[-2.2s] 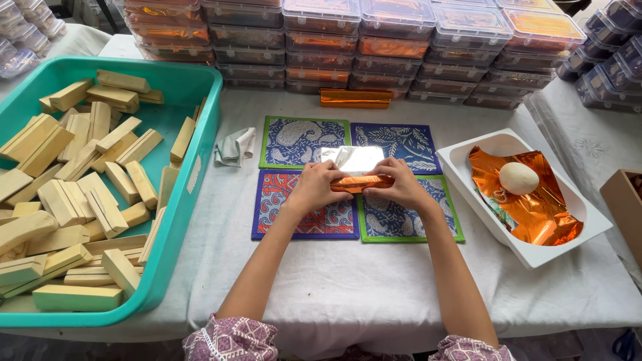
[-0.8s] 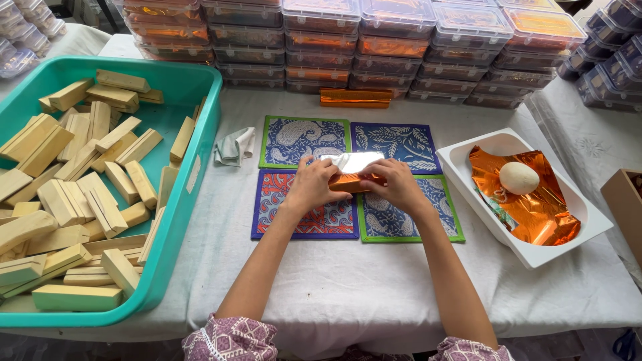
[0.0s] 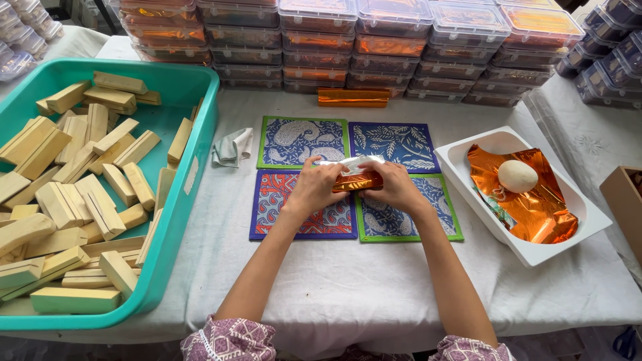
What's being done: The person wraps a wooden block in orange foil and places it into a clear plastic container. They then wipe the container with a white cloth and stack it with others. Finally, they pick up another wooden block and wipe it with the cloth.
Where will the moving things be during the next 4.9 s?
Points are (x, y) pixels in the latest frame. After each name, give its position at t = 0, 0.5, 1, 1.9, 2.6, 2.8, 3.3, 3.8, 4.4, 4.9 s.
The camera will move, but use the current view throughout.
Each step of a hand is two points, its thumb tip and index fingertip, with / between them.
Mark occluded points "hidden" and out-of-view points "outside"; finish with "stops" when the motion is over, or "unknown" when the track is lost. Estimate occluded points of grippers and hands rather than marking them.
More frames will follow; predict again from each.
rolled orange foil sheet: (353, 178) (355, 175) (356, 173) (353, 175) (368, 177) (369, 176) (371, 175) (367, 175) (363, 176) (365, 139)
left hand: (347, 191)/(346, 171) (349, 196)/(342, 170) (345, 185)/(335, 154) (339, 187)/(333, 167) (362, 198)/(365, 166) (349, 181)/(371, 167) (349, 178)/(367, 172) (350, 179)/(362, 167) (359, 189)/(357, 167) (356, 145)/(359, 129)
right hand: (364, 195)/(360, 169) (366, 190)/(364, 169) (363, 184)/(368, 164) (367, 190)/(368, 162) (380, 169)/(379, 169) (383, 166)/(378, 169) (386, 161)/(377, 170) (388, 166)/(379, 154) (373, 178)/(369, 167) (377, 144)/(377, 133)

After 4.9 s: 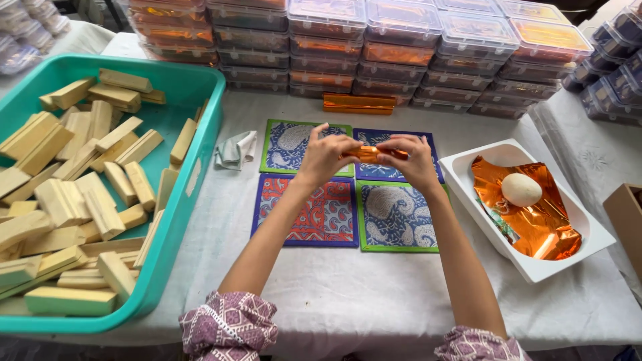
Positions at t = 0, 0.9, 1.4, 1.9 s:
rolled orange foil sheet: (368, 154) (358, 116) (356, 112) (355, 110)
left hand: (359, 160)/(362, 144) (349, 118)/(349, 110) (343, 111)/(345, 102) (340, 108)/(339, 106)
right hand: (380, 159)/(380, 149) (366, 117)/(368, 106) stops

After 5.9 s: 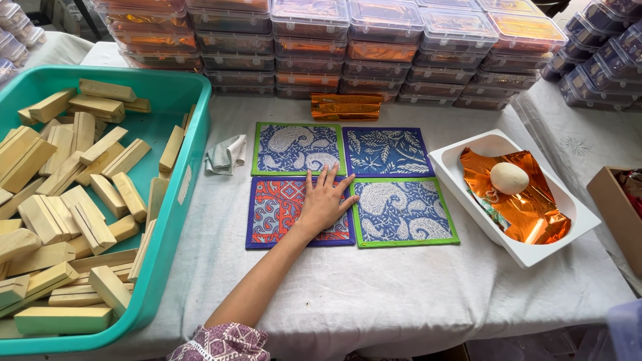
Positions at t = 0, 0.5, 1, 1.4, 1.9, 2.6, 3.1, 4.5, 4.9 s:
clear hinged plastic container: hidden hidden (401, 295) (390, 270) (352, 197) (344, 186) (347, 163) (354, 160) (353, 161)
blue-handled scissors: hidden hidden (350, 263) (305, 202) (212, 224) (199, 222) stops
white cloth: (225, 155) (225, 155) (225, 155) (225, 155) (225, 155) (225, 146) (260, 137) (335, 159) (364, 173)
left hand: (358, 199)/(354, 174) (362, 198)/(353, 175) (385, 228)/(396, 216) (308, 143)/(314, 136) (264, 158)/(274, 155) (236, 159)/(238, 136) (261, 144)/(255, 137) (319, 160)/(316, 141) (317, 161)/(317, 143)

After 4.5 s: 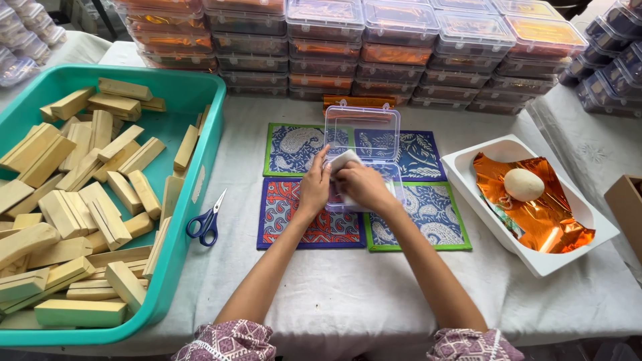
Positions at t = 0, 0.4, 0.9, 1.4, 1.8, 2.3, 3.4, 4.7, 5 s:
white cloth: (344, 163) (373, 178) (364, 173) (330, 182) (344, 186) (343, 188) (368, 185) (334, 181) (344, 184)
right hand: (342, 184)/(338, 178) (372, 183)/(364, 176) (365, 184)/(364, 174) (340, 198)/(333, 195) (365, 199)/(358, 198) (363, 201)/(355, 200) (385, 184)/(381, 178) (340, 183)/(336, 178) (360, 178)/(354, 171)

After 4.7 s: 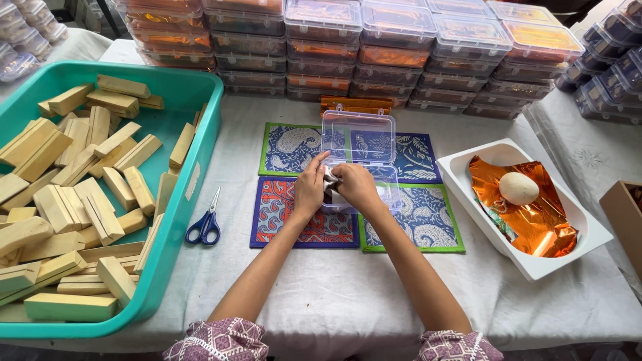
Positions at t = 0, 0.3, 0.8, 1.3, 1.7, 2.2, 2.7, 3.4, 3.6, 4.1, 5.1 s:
white cloth: (331, 180) (342, 183) (362, 183) (365, 190) (351, 198) (332, 189) (335, 179) (361, 188) (351, 196) (349, 182) (474, 164)
right hand: (338, 182)/(333, 177) (357, 177)/(351, 170) (377, 187)/(372, 185) (377, 186)/(376, 185) (373, 202)/(361, 198) (340, 198)/(333, 191) (344, 179)/(338, 169) (373, 184)/(373, 185) (368, 200)/(363, 199) (357, 184)/(350, 175) (381, 180)/(382, 162)

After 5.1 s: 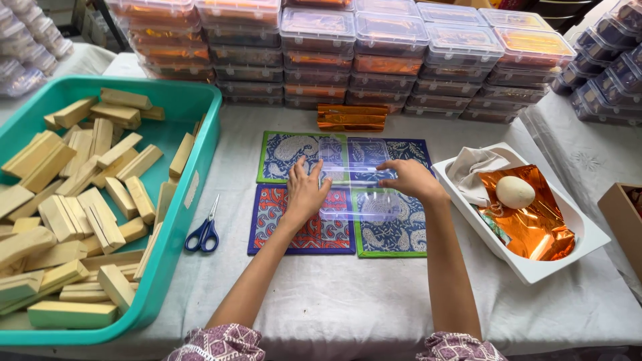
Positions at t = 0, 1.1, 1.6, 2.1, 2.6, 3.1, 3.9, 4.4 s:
rolled orange foil sheet: (350, 125) (349, 124) (354, 87) (355, 106) (358, 115) (363, 122) (362, 192) (361, 202)
left hand: (328, 177)/(318, 159) (345, 122)/(348, 115) (361, 97)/(345, 87) (357, 112)/(353, 107) (365, 117)/(356, 118) (370, 124)/(353, 129) (351, 198)/(353, 171) (350, 210)/(347, 192)
right hand: (377, 185)/(377, 168) (371, 200)/(370, 188) (376, 150)/(382, 148) (368, 135)/(375, 107) (368, 139)/(376, 114) (371, 140)/(379, 120) (372, 196)/(366, 180) (374, 206)/(366, 194)

